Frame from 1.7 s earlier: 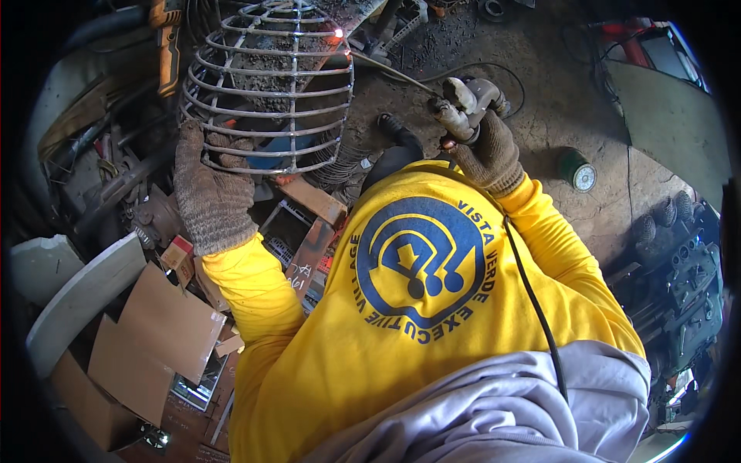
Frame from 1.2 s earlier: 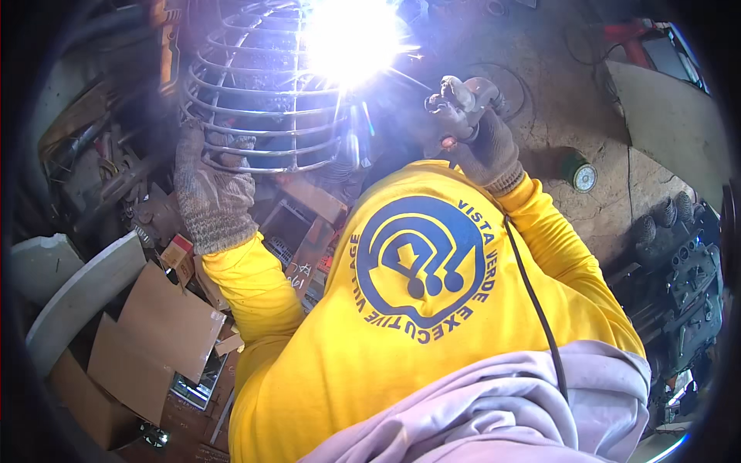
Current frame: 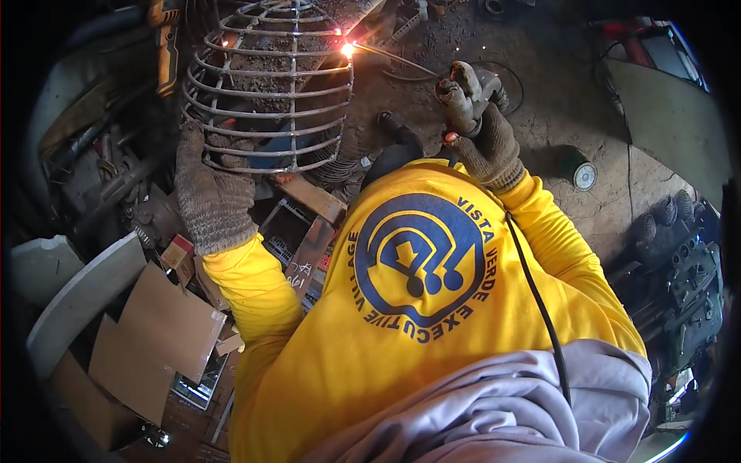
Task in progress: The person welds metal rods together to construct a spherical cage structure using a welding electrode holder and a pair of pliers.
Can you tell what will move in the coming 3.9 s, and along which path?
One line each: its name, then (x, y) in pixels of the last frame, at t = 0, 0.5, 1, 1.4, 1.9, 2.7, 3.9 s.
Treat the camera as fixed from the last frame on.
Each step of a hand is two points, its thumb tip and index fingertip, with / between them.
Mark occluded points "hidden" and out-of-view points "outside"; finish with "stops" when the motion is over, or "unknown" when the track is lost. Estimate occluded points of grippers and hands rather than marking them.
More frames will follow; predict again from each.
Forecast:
metal rod cage: (270, 86) (271, 85) (269, 85) (269, 86) (270, 83) (272, 83) (270, 64)
welding electrode holder with rod: (465, 98) (461, 100) (460, 99) (460, 99) (469, 90) (464, 88) (476, 85)
left hand: (187, 127)/(201, 109) (190, 129)/(204, 113) (188, 130)/(201, 114) (192, 136)/(204, 117) (191, 131)/(203, 109) (201, 133)/(212, 125) (189, 120)/(201, 106)
right hand: (447, 140)/(461, 103) (446, 143)/(455, 108) (448, 132)/(429, 99) (446, 135)/(431, 97) (448, 134)/(455, 85) (449, 130)/(440, 89) (456, 127)/(466, 99)

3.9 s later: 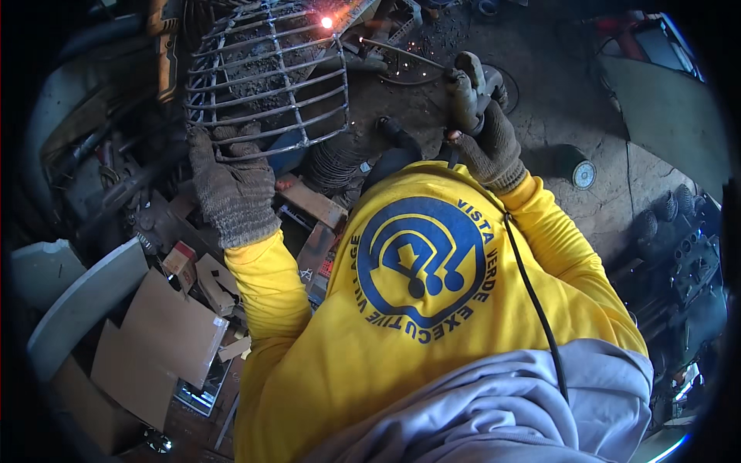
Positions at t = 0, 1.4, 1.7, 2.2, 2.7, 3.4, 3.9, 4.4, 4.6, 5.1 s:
metal rod cage: (267, 76) (270, 88) (269, 89) (271, 89) (276, 96) stops
welding electrode holder with rod: (469, 93) (452, 104) (449, 104) (448, 104) (469, 107) (453, 105) (451, 104) (455, 103) (464, 101) (459, 97)
left hand: (190, 132)/(202, 119) (191, 148)/(202, 134) (195, 155)/(201, 139) (196, 162)/(203, 144) (203, 158)/(209, 138) (190, 152)/(205, 139) (195, 159)/(198, 138) (193, 166)/(202, 146) (194, 159)/(204, 133) (193, 158)/(206, 139)
right hand: (450, 135)/(459, 107) (437, 144)/(451, 102) (435, 140)/(435, 103) (442, 137)/(420, 113) (447, 145)/(438, 99) (437, 147)/(450, 107) (438, 147)/(437, 103) (438, 140)/(429, 117) (441, 139)/(449, 116) (442, 143)/(452, 104)

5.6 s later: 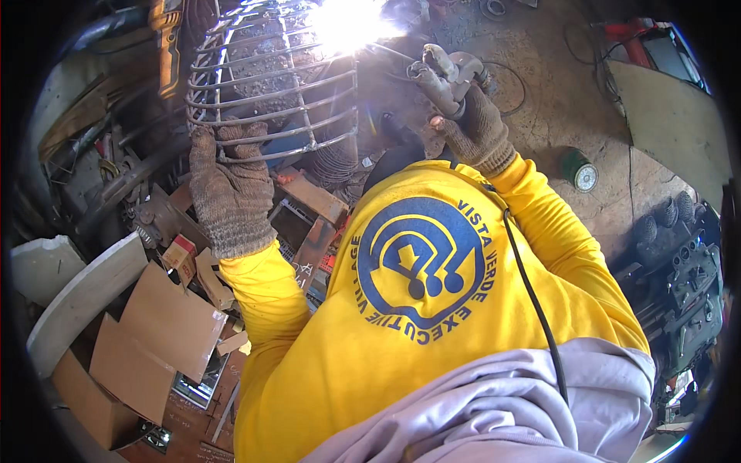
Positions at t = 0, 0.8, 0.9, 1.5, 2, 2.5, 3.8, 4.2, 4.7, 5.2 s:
welding electrode holder with rod: (447, 79) (457, 77) (459, 78) (447, 82) (444, 80) (452, 79) (446, 105) stops
right hand: (429, 124)/(443, 83) (438, 121)/(447, 86) (438, 124)/(447, 90) (430, 127)/(443, 93) (428, 117)/(414, 77) (437, 122)/(439, 89) (436, 144)/(445, 106) (432, 143)/(443, 105) (432, 141)/(440, 104) (428, 141)/(425, 113)

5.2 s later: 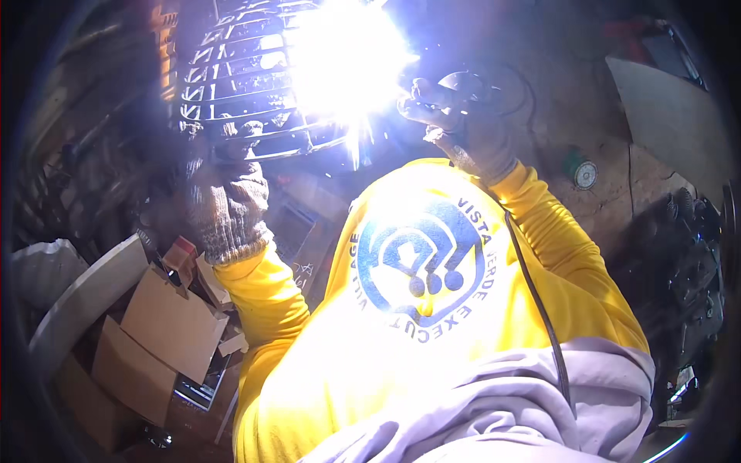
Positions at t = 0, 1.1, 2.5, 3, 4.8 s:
metal rod cage: (269, 79) (276, 82) (283, 83) (292, 79) (290, 77)
welding electrode holder with rod: (440, 102) (448, 104) (460, 86) (463, 86) (468, 98)
left hand: (186, 144)/(194, 124) (195, 137)/(209, 120) (203, 138)/(219, 119) (213, 138)/(226, 120) (210, 131)/(223, 112)
right hand: (427, 138)/(424, 111) (440, 139)/(449, 103) (450, 131)/(456, 96) (454, 134)/(464, 99) (463, 136)/(466, 106)

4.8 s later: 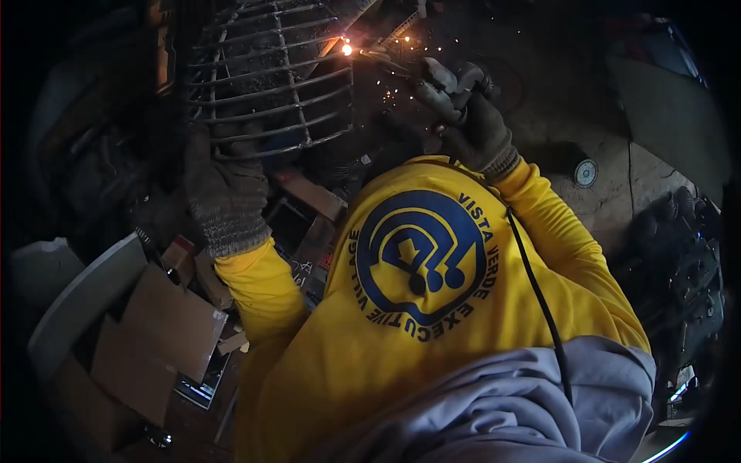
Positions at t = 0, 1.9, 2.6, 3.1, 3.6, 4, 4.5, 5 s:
welding electrode holder with rod: (448, 89) (463, 81) (447, 91) (444, 91) (440, 87) (453, 84) (444, 85) (443, 84)
right hand: (444, 128)/(447, 98) (449, 119)/(444, 69) (439, 136)/(449, 102) (437, 132)/(429, 89) (445, 123)/(442, 86) (446, 133)/(445, 92) (442, 130)/(449, 101) (440, 131)/(447, 98)

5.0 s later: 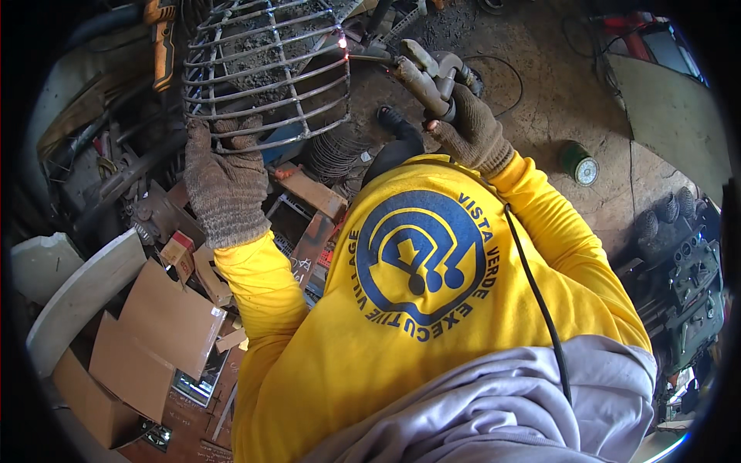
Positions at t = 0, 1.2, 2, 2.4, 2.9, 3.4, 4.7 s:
metal rod cage: (267, 69) (269, 73) (271, 68) (273, 68) (275, 67) (279, 65) (283, 62)
welding electrode holder with rod: (431, 79) (442, 73) (436, 86) (434, 87) (437, 87) (452, 77) (435, 99)
right hand: (429, 125)/(436, 93) (437, 124)/(444, 83) (433, 132)/(442, 96) (434, 128)/(438, 93) (436, 119)/(434, 84) (444, 119)/(449, 92) (428, 131)/(431, 103)

